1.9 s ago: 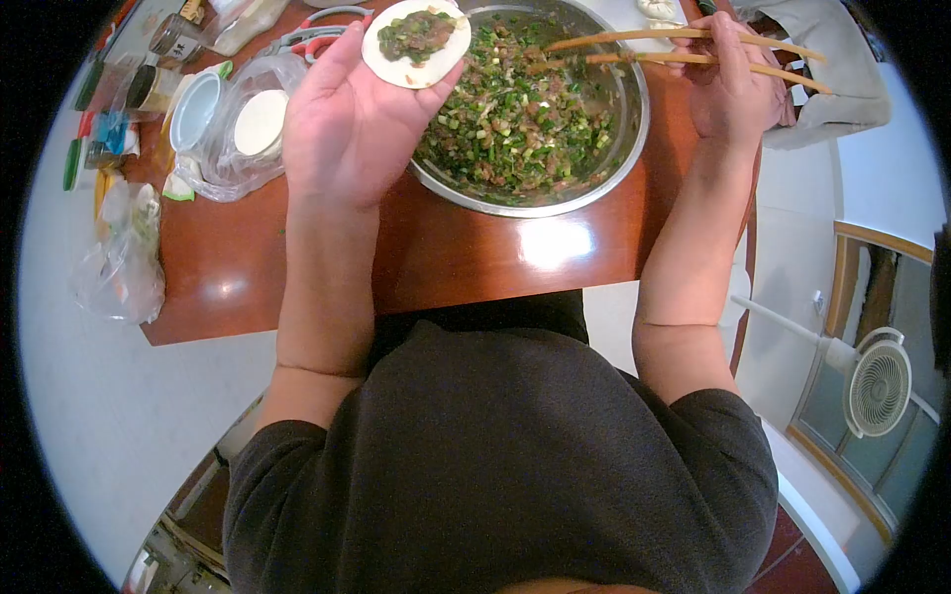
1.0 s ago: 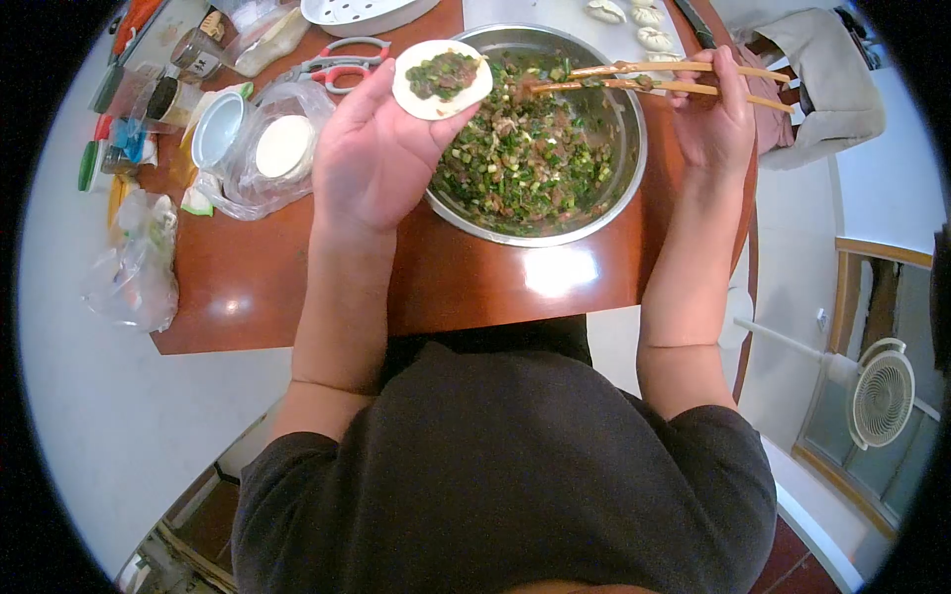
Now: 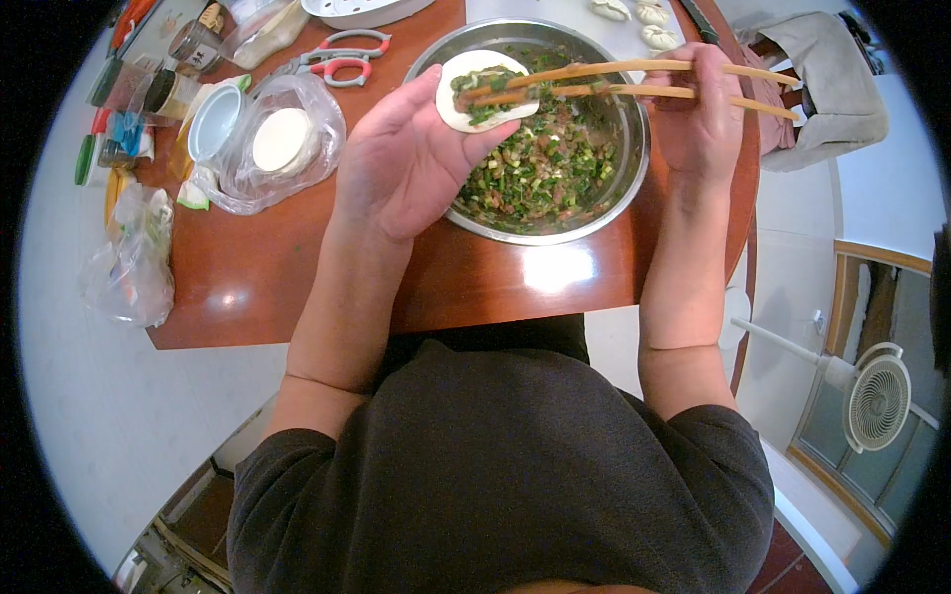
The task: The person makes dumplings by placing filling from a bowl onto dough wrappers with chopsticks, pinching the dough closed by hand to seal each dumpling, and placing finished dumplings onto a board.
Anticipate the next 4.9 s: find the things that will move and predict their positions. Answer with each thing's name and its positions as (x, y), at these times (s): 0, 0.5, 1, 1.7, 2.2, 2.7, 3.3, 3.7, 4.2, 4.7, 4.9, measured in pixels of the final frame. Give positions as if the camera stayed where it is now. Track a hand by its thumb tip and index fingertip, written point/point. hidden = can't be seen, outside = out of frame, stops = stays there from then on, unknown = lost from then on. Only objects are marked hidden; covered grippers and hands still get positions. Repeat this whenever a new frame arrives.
dumpling wrapper with filling: (486, 91) (482, 89) (483, 91) (481, 90) (476, 87) (477, 91) (493, 94) (511, 106) (515, 121) (510, 134) (509, 136)
pair of wooden chopsticks: (632, 80) (661, 67) (654, 69) (659, 62) (674, 69) (640, 78) (666, 66) stops
left hand: (431, 67)/(487, 54) (423, 66)/(482, 53) (423, 68)/(485, 53) (418, 65)/(483, 54) (413, 65)/(478, 52) (422, 79)/(475, 56) (475, 119)/(502, 58) (510, 131)/(513, 74) (522, 138)/(520, 79) (534, 143)/(520, 96) (532, 150)/(519, 96)
right hand: (716, 57)/(680, 54) (749, 64)/(719, 55) (733, 60)/(697, 56) (745, 62)/(708, 52) (747, 62)/(714, 58) (658, 45)/(638, 56) (578, 120)/(575, 93) (569, 127)/(573, 113) (557, 139)/(557, 86) (553, 150)/(554, 106) (559, 155)/(554, 108)

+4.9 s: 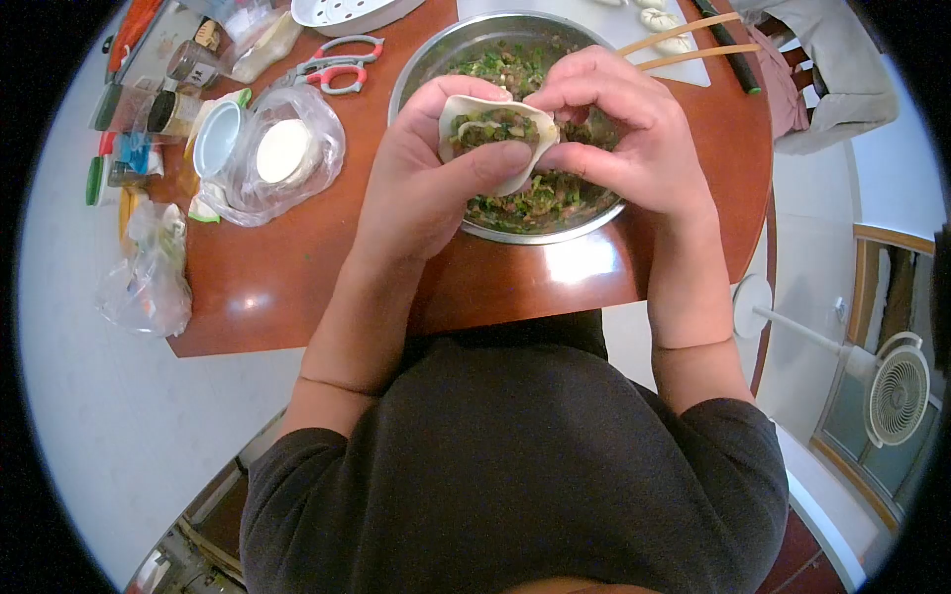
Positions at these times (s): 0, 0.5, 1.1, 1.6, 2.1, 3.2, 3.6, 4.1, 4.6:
dumpling wrapper with filling: (495, 138) (491, 146) (489, 130) (484, 138) (495, 147) (495, 128) (496, 127) (511, 120) (515, 129)
left hand: (517, 151)/(502, 96) (521, 155)/(508, 105) (499, 120)/(505, 83) (504, 127)/(504, 102) (515, 144)/(516, 121) (496, 122)/(503, 97) (500, 124)/(500, 99) (485, 116)/(483, 96) (490, 122)/(489, 102)
right hand: (550, 153)/(539, 105) (553, 149)/(542, 124) (558, 121)/(551, 103) (544, 143)/(540, 137) (543, 145)/(527, 124) (531, 137)/(529, 127) (536, 124)/(531, 100) (551, 124)/(551, 108) (541, 154)/(542, 142)

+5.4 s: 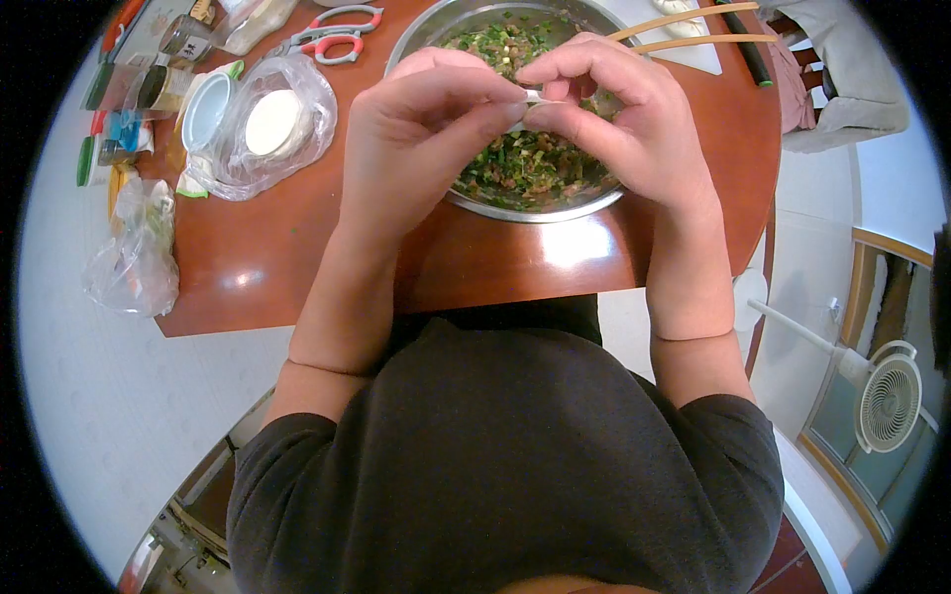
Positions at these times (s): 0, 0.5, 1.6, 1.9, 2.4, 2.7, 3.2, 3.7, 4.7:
dumpling wrapper with filling: (529, 104) (524, 104) (525, 108) (539, 85) (529, 85) (533, 86) (534, 92) stops
left hand: (509, 113)/(516, 97) (502, 105)/(500, 84) (498, 103)/(495, 71) (537, 124)/(538, 60) (533, 126)/(535, 69) (539, 123)/(537, 65) (535, 123)/(536, 65) (528, 117)/(522, 53) (534, 123)/(537, 69)
right hand: (537, 108)/(535, 94) (554, 100)/(544, 87) (553, 98)/(542, 84) (579, 81)/(570, 61) (562, 102)/(552, 80) (561, 82)/(560, 76) (558, 77)/(552, 63) (566, 74)/(566, 74) (572, 79)/(559, 71)

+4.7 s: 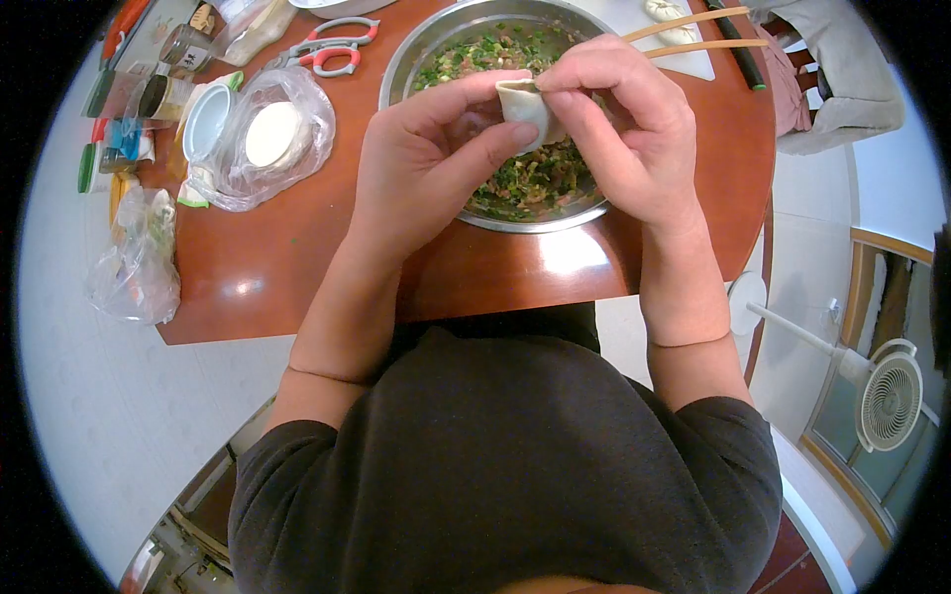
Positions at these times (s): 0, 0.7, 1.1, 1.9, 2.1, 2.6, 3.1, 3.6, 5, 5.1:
dumpling wrapper with filling: (526, 110) (525, 111) (527, 115) (526, 128) (531, 120) (475, 62) (502, 69) (505, 80) (539, 106) (536, 105)
left hand: (526, 136)/(528, 82) (523, 132)/(529, 81) (522, 135)/(530, 87) (527, 151)/(531, 97) (529, 145)/(530, 98) (456, 73)/(448, 33) (448, 81)/(453, 45) (457, 94)/(462, 59) (505, 124)/(508, 88) (506, 125)/(510, 88)
right hand: (562, 92)/(549, 84) (547, 104)/(547, 93) (545, 96)/(533, 81) (546, 107)/(522, 88) (547, 99)/(534, 52) (535, 104)/(534, 68) (561, 87)/(553, 56) (564, 95)/(568, 80) (564, 116)/(545, 89) (568, 114)/(546, 87)

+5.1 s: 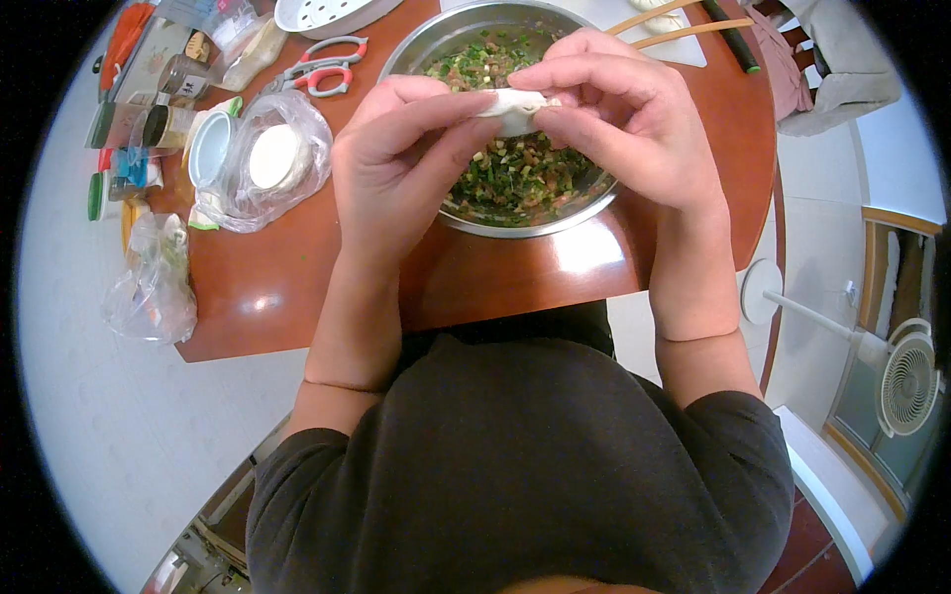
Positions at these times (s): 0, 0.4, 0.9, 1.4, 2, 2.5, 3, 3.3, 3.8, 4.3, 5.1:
dumpling wrapper with filling: (514, 111) (511, 114) (509, 113) (522, 123) (512, 121) (512, 127) (487, 111) (477, 106) (481, 117) (476, 115) (488, 99)
left hand: (489, 133)/(487, 97) (493, 133)/(488, 102) (489, 128)/(486, 105) (497, 135)/(491, 115) (502, 142)/(500, 118) (501, 144)/(490, 104) (505, 144)/(472, 75) (489, 130)/(468, 75) (483, 119)/(487, 90) (500, 135)/(459, 79) (479, 119)/(454, 75)
right hand: (547, 117)/(521, 92) (543, 108)/(527, 95) (535, 121)/(526, 106) (529, 132)/(517, 110) (534, 127)/(526, 113) (538, 117)/(527, 109) (532, 105)/(525, 94) (535, 103)/(527, 89) (523, 117)/(524, 113) (523, 114)/(516, 102) (523, 99)/(525, 88)

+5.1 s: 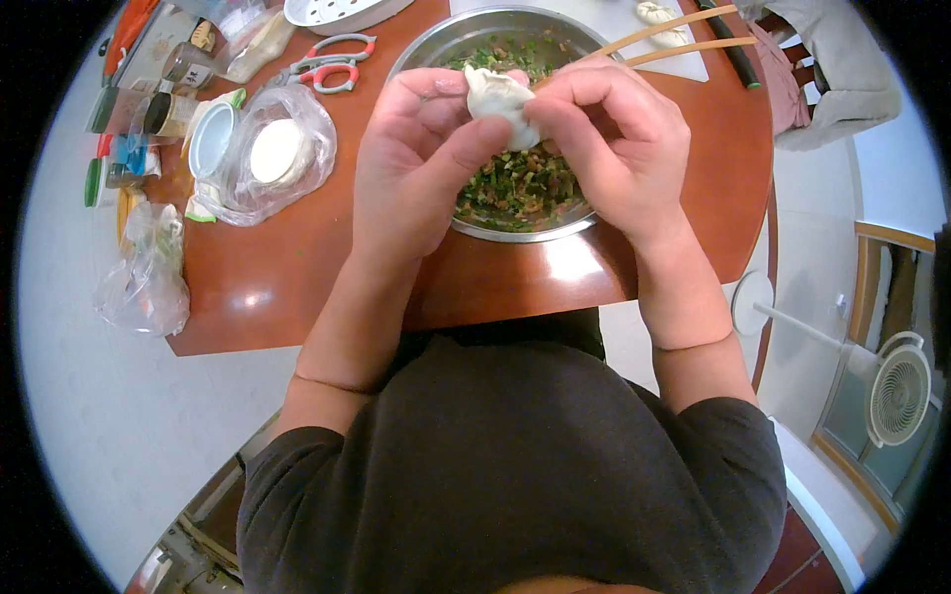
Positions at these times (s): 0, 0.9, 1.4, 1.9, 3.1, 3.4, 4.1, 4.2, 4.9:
dumpling wrapper with filling: (501, 105) (510, 129) (501, 140) (491, 121) (501, 116) (494, 118) (498, 107) (494, 107) (507, 124)
left hand: (491, 124)/(467, 79) (489, 123)/(501, 97) (513, 145)/(513, 108) (512, 148)/(476, 84) (518, 147)/(467, 64) (518, 145)/(470, 62) (488, 127)/(466, 62) (484, 124)/(467, 59) (509, 142)/(468, 54)
right hand: (535, 107)/(538, 96) (549, 121)/(541, 102) (534, 126)/(530, 111) (540, 110)/(532, 92) (537, 112)/(534, 103) (535, 115)/(512, 81) (574, 87)/(544, 68) (564, 98)/(534, 80) (528, 146)/(493, 91)

